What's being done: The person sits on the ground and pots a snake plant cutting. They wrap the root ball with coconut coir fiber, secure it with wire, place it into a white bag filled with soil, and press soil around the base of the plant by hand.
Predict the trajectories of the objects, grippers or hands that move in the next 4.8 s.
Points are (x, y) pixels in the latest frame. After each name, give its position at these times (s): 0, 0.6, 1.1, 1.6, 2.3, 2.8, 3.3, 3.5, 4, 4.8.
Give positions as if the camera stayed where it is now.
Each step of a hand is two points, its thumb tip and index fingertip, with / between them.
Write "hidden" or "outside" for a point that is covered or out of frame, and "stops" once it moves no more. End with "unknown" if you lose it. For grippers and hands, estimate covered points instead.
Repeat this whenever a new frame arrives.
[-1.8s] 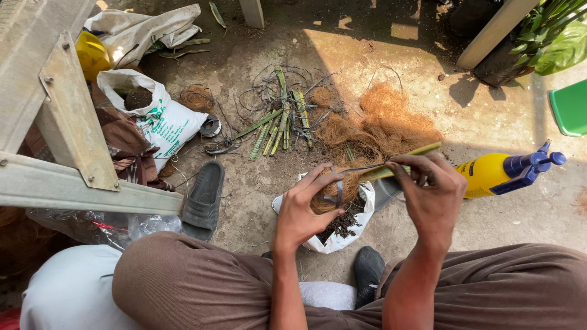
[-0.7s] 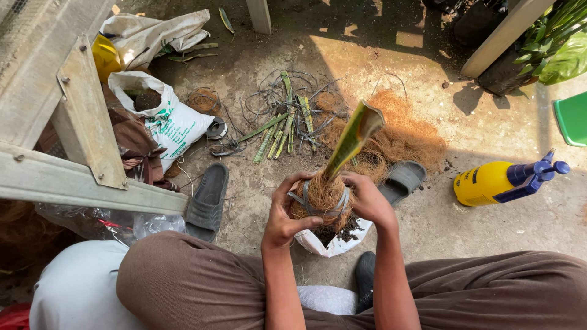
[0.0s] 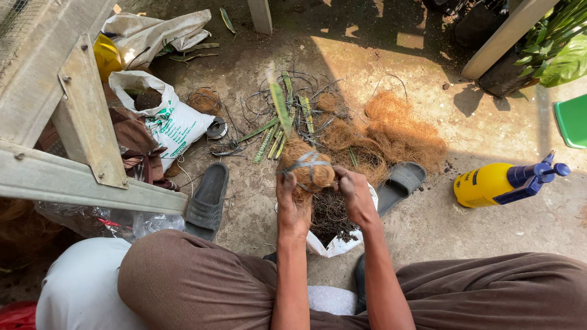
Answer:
snake plant cutting with coir root ball: (305, 163) (304, 161) (298, 161) (304, 166) (325, 178) (329, 189) (340, 201) (340, 199) (333, 196) (293, 171)
grey binding strip: (311, 164) (313, 165) (312, 169) (321, 178) (342, 186) (348, 197) (354, 213) (353, 212) (350, 203) (310, 176)
left hand: (292, 176)/(290, 152) (311, 183)/(285, 156) (319, 181)/(281, 155) (322, 188)/(291, 156) (343, 201)/(316, 169) (339, 216)/(326, 174) (337, 233)/(336, 185) (339, 233)/(334, 185) (341, 225)/(331, 176) (301, 178)/(281, 159)
right hand: (344, 178)/(331, 178) (317, 186)/(322, 189) (319, 186)/(326, 186) (341, 189)/(343, 186) (344, 200)/(344, 194) (350, 183)/(352, 174) (349, 178)/(352, 172) (345, 175)/(346, 173) (340, 183)/(339, 179) (318, 202)/(325, 206)

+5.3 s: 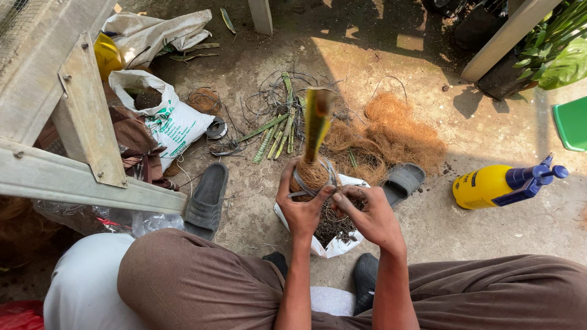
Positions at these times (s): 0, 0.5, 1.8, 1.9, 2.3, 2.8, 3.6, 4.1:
snake plant cutting with coir root ball: (311, 174) (328, 173) (341, 175) (342, 176) (324, 174) (348, 166) (343, 181) (328, 172)
grey binding strip: (327, 183) (324, 185) (330, 168) (331, 168) (322, 184) (335, 162) (335, 187) (334, 178)
left hand: (331, 187)/(301, 159) (341, 192)/(320, 161) (340, 184)/(313, 167) (340, 184)/(327, 168) (341, 183)/(309, 170) (353, 192)/(335, 167) (343, 206)/(335, 165) (344, 193)/(319, 156)
right hand: (335, 197)/(335, 204) (351, 191)/(347, 201) (337, 181)/(347, 191) (336, 181)/(345, 192) (343, 174)/(352, 176) (349, 170)/(350, 148) (348, 190)/(351, 157) (347, 178)/(348, 168)

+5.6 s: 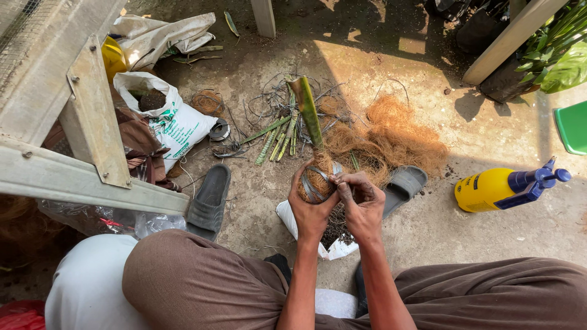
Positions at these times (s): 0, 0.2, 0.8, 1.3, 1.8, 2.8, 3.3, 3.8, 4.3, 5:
snake plant cutting with coir root ball: (318, 171) (318, 171) (320, 167) (329, 174) (324, 173) (303, 175) (303, 176) (303, 174) (306, 173) (313, 175)
grey binding strip: (326, 178) (328, 182) (333, 175) (337, 178) (338, 172) (314, 169) (314, 170) (313, 170) (315, 169) (321, 169)
left hand: (343, 188)/(315, 161) (338, 192)/(313, 159) (327, 186)/(308, 158) (337, 187)/(327, 165) (328, 179)/(329, 167) (316, 179)/(295, 162) (315, 178)/(293, 164) (309, 177)/(294, 163) (316, 178)/(294, 164) (328, 180)/(302, 164)
right hand: (339, 184)/(339, 181) (349, 183)/(348, 180) (344, 183)/(344, 179) (353, 181)/(351, 179) (348, 182)/(348, 184) (330, 184)/(334, 179) (329, 184)/(333, 176) (331, 184)/(333, 178) (332, 183)/(333, 176) (336, 181)/(342, 179)

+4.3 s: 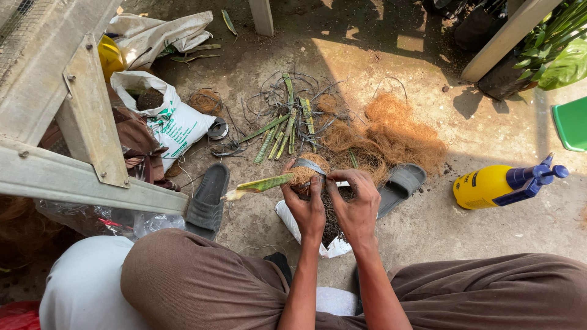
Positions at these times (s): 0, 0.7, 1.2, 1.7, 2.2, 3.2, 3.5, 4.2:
left hand: (315, 176)/(293, 162) (327, 178)/(301, 162) (326, 177)/(300, 162) (321, 176)/(295, 162) (323, 176)/(297, 162) (322, 176)/(303, 161) (328, 175)/(306, 160) (314, 173)/(297, 160)
right hand: (331, 181)/(332, 174) (335, 179)/(340, 176) (335, 178)/(339, 173) (330, 176)/(335, 171) (332, 179)/(335, 174) (334, 180)/(343, 159) (338, 176)/(338, 169) (324, 185)/(327, 177)

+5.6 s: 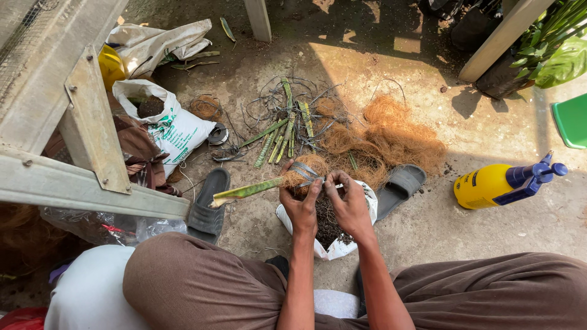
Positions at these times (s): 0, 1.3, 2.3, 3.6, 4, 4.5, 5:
snake plant cutting with coir root ball: (299, 176) (293, 176) (300, 177) (313, 179) (314, 181) stops
grey binding strip: (309, 174) (305, 176) (310, 175) (326, 178) (328, 181) stops
left hand: (319, 182)/(293, 162) (308, 183)/(283, 168) (318, 183)/(293, 168) (326, 187)/(315, 164) (327, 189)/(320, 168) (336, 197)/(323, 165) (337, 198)/(326, 168)
right hand: (326, 182)/(328, 184) (320, 194)/(319, 185) (323, 184)/(326, 181) (336, 191)/(343, 187) (338, 191)/(344, 187) (338, 191)/(345, 187) (341, 187)/(347, 186)

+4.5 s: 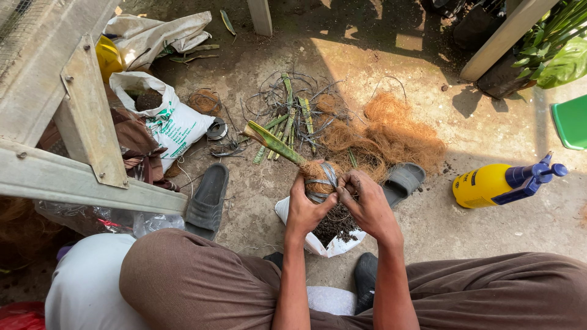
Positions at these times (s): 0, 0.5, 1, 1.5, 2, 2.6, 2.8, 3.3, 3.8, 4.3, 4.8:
snake plant cutting with coir root ball: (316, 176) (318, 176) (317, 176) (314, 177) (315, 176) (322, 179) (326, 181) (332, 184) (330, 183) (302, 171) (320, 169)
grey binding strip: (328, 177) (330, 179) (330, 178) (327, 180) (326, 178) (336, 180) (340, 183) (345, 185) (345, 182) (317, 171) (325, 171)
left hand: (336, 194)/(323, 162) (337, 195)/(326, 165) (338, 189)/(326, 167) (330, 188)/(324, 168) (328, 179)/(325, 167) (344, 199)/(336, 172) (348, 204)/(340, 177) (352, 208)/(346, 181) (349, 203)/(342, 175) (298, 168)/(295, 155) (296, 177)/(297, 157)
right hand: (338, 188)/(346, 184) (342, 184)/(347, 183) (342, 186)/(347, 183) (339, 191)/(340, 178) (335, 188)/(340, 181) (341, 184)/(345, 181) (345, 183)/(347, 181) (352, 182)/(354, 180) (355, 182)/(359, 181) (313, 186)/(321, 156) (318, 181)/(336, 150)

